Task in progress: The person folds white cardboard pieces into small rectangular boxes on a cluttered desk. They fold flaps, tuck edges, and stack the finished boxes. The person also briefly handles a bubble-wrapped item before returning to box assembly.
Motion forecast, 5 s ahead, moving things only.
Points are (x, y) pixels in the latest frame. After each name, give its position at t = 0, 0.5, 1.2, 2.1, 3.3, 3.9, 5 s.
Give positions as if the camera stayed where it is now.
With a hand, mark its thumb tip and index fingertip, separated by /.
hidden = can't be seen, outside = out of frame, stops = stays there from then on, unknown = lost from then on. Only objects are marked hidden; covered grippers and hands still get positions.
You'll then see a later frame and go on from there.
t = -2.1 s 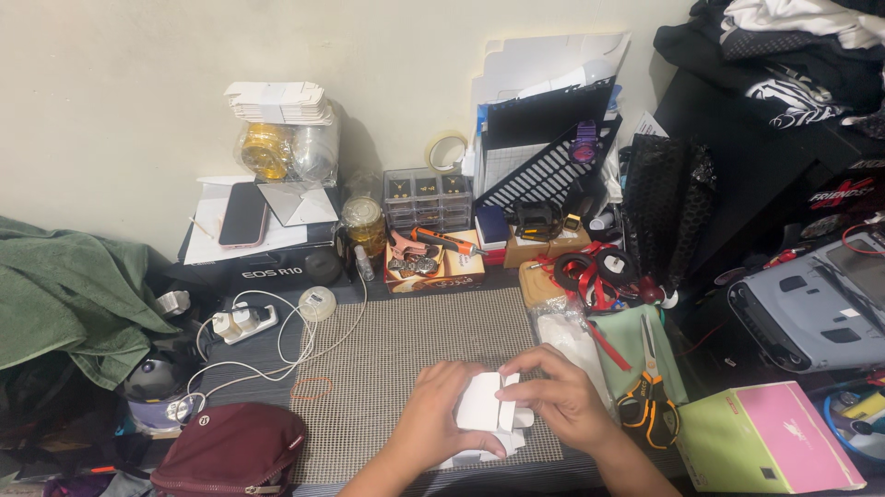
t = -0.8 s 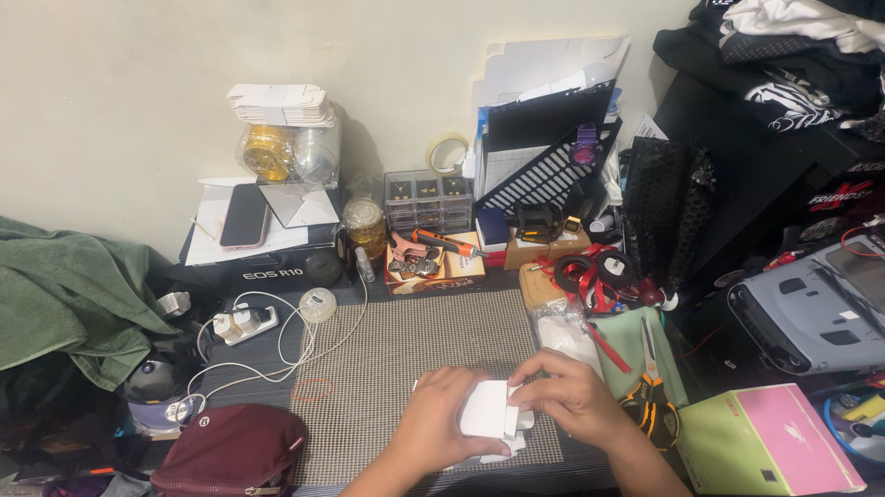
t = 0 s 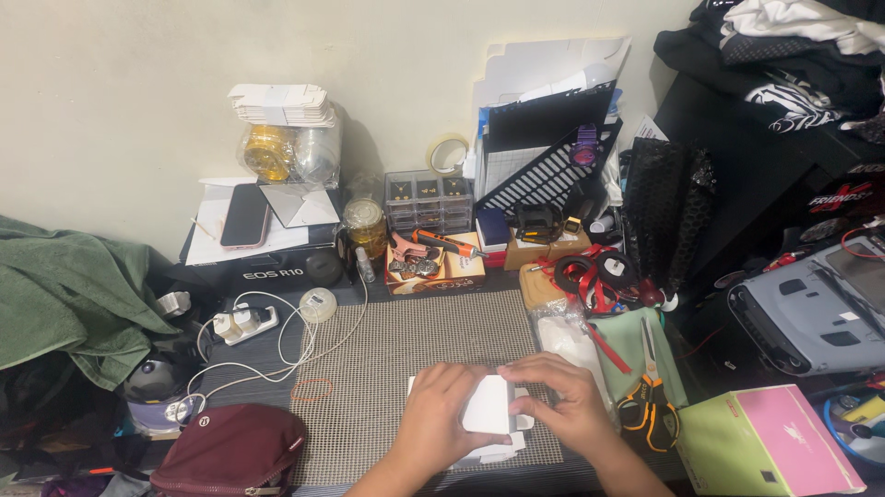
small white cardboard box: (485, 407) (486, 408) (480, 383) (493, 386) (494, 421) stops
left hand: (507, 446)/(490, 375) (488, 435)/(490, 371) (500, 425)/(477, 360) (505, 429)/(483, 365) (461, 418)/(488, 385) (483, 444)/(490, 378) (501, 472)/(504, 407)
right hand: (510, 409)/(507, 375) (504, 407)/(497, 367) (499, 399)/(493, 354) (520, 410)/(515, 401) (535, 403)/(527, 398) (525, 413)/(534, 403) (545, 420)/(546, 400)

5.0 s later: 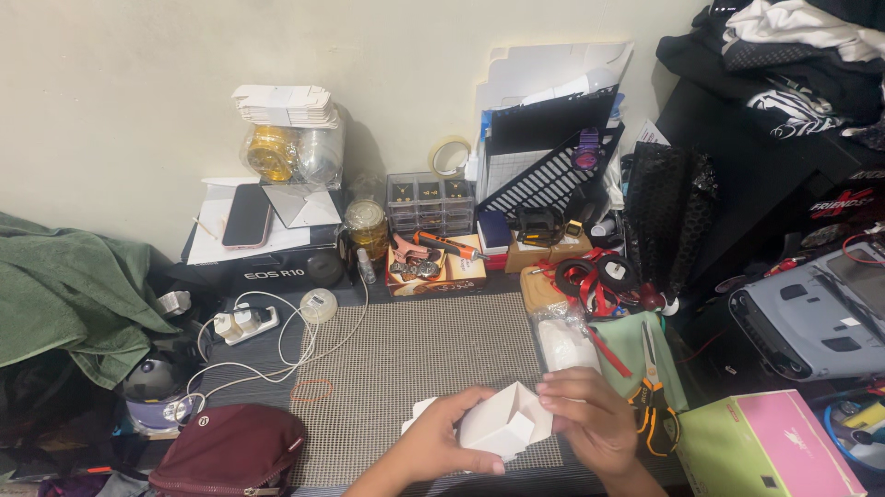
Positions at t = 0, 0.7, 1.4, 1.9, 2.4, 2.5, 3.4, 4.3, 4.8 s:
small white cardboard box: (499, 422) (495, 427) (495, 435) (495, 433) (494, 431) (493, 429) (488, 405) (500, 320) (499, 323)
left hand: (501, 473)/(505, 408) (502, 473)/(497, 403) (503, 484)/(499, 413) (500, 480)/(497, 406) (498, 476)/(494, 398) (500, 473)/(497, 393) (479, 433)/(468, 339) (492, 448)/(496, 394) (491, 457)/(499, 404)
right hand: (546, 421)/(548, 402) (538, 426)/(529, 421) (531, 433)/(525, 426) (527, 446)/(518, 423) (529, 429)/(522, 416) (526, 426)/(517, 408) (522, 456)/(519, 412) (507, 357)/(492, 302) (506, 358)/(490, 302)

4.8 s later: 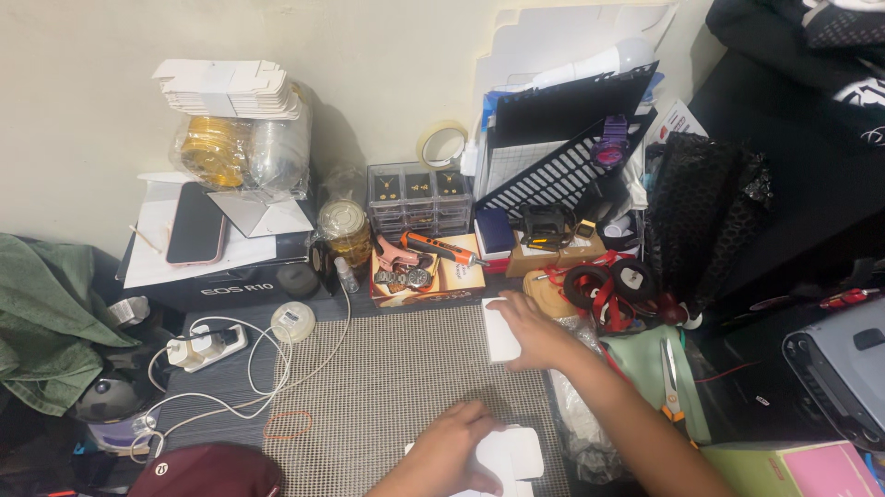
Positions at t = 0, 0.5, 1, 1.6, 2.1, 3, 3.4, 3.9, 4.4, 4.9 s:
small white cardboard box: (503, 453) (503, 453) (503, 453) (503, 453) (503, 453) (503, 453) (495, 461) (503, 460) (555, 437) (497, 377)
left hand: (493, 495)/(502, 433) (492, 494)/(489, 437) (494, 489)/(484, 431) (495, 484)/(482, 429) (496, 484)/(484, 427) (493, 488)/(480, 432) outside/(474, 434) outside/(466, 429) outside/(457, 429) (483, 391)/(490, 370)
right hand: (508, 369)/(490, 306) (510, 368)/(491, 307) (499, 400)/(502, 346) (516, 482)/(508, 422) (514, 478)/(509, 420) (507, 465)/(511, 428) (509, 436)/(516, 429) (520, 425)/(524, 424) (589, 398)/(592, 399) (556, 388)/(556, 387)

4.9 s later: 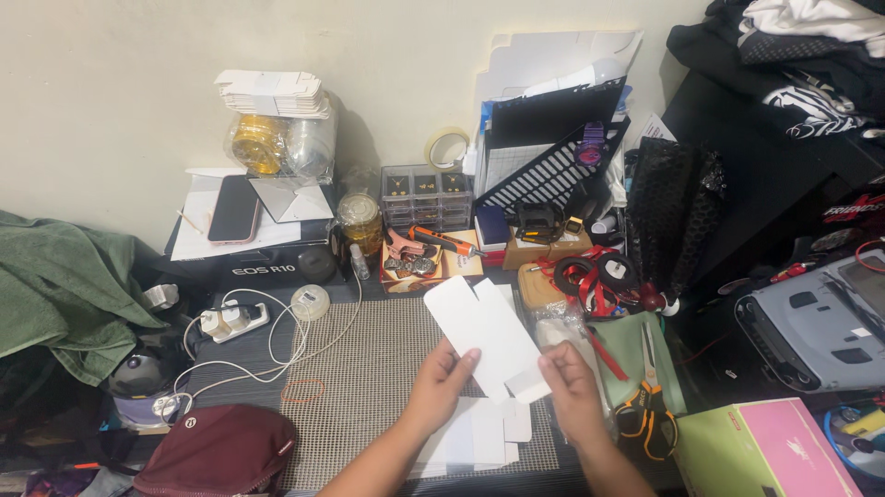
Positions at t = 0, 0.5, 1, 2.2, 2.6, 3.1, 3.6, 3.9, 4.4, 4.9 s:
small white cardboard box: (488, 338) (490, 356) (496, 364) (494, 375) (493, 386) (495, 387) (482, 417) (486, 399) (483, 394) (485, 390)
left hand: (478, 356)/(484, 340) (475, 367)/(470, 362) (494, 397)/(482, 336) (480, 390)/(485, 376) (484, 402)/(486, 384) (481, 402)/(489, 382) (486, 444)/(504, 398) (490, 415)/(494, 406) (479, 387)/(479, 385) (461, 380)/(460, 400)
right hand: (543, 362)/(543, 361) (513, 354)/(521, 318) (513, 363)/(517, 322) (503, 395)/(512, 375) (502, 404)/(508, 386) (500, 405)/(509, 393) (510, 404)/(518, 399) (508, 396)/(516, 356) (496, 400)/(491, 376) (502, 385)/(494, 373)

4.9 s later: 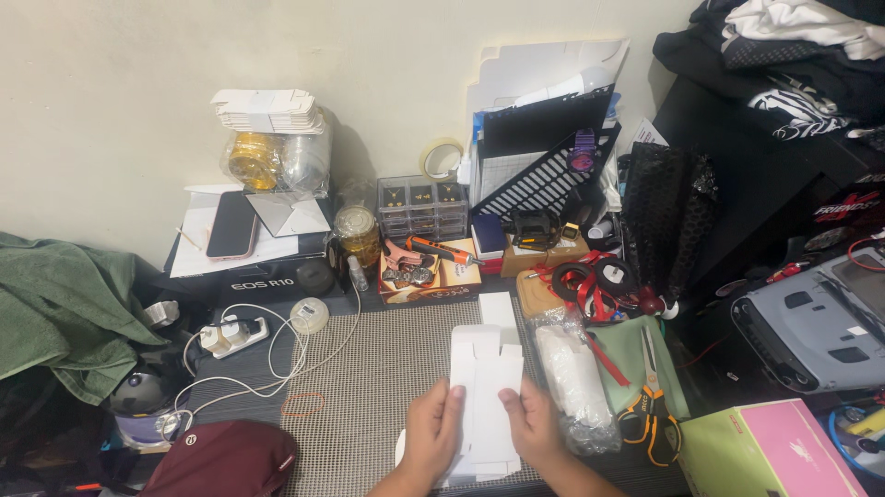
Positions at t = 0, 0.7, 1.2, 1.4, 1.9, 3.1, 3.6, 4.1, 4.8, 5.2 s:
small white cardboard box: (484, 396) (477, 403) (475, 380) (481, 380) (478, 393) (484, 394) (489, 396) (479, 413) (488, 426) (494, 424)
left hand: (460, 387)/(459, 406) (450, 380)/(451, 392) (490, 411)/(459, 346) (502, 428)/(458, 350) (495, 430)/(475, 363) (501, 436)/(475, 365) (483, 423)/(471, 366) (468, 418)/(488, 392) (473, 421)/(497, 394) (493, 474)/(490, 397)
right hand: (501, 390)/(493, 379) (506, 384)/(489, 383) (487, 408)/(492, 369) (485, 412)/(504, 371) (485, 420)/(502, 373) (515, 417)/(507, 405) (515, 413)/(506, 403) (528, 414)/(518, 407) (519, 432)/(531, 419) (549, 437)/(538, 415)

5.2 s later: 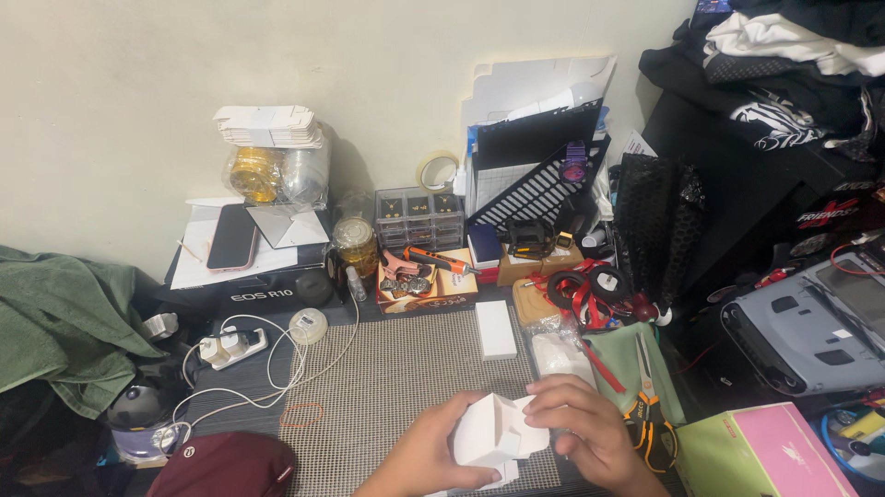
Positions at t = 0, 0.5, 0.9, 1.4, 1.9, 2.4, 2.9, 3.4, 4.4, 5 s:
small white cardboard box: (491, 432) (486, 432) (494, 440) (493, 436) (487, 407) (485, 405) (485, 405) (484, 405) (483, 408) (478, 400)
left hand: (491, 482)/(487, 406) (491, 479)/(498, 411) (496, 490)/(502, 421) (498, 483)/(496, 410) (493, 436)/(484, 376) (487, 431)/(481, 372) (482, 430)/(474, 374) (480, 429)/(470, 372) (475, 432)/(464, 376) (498, 444)/(484, 378)
right hand: (545, 444)/(534, 422) (517, 453)/(517, 443) (543, 427)/(548, 419) (536, 433)/(520, 425) (523, 435)/(510, 390) (512, 428)/(523, 357) (513, 427)/(526, 360) (514, 424)/(510, 364) (495, 441)/(492, 373) (487, 452)/(484, 401)

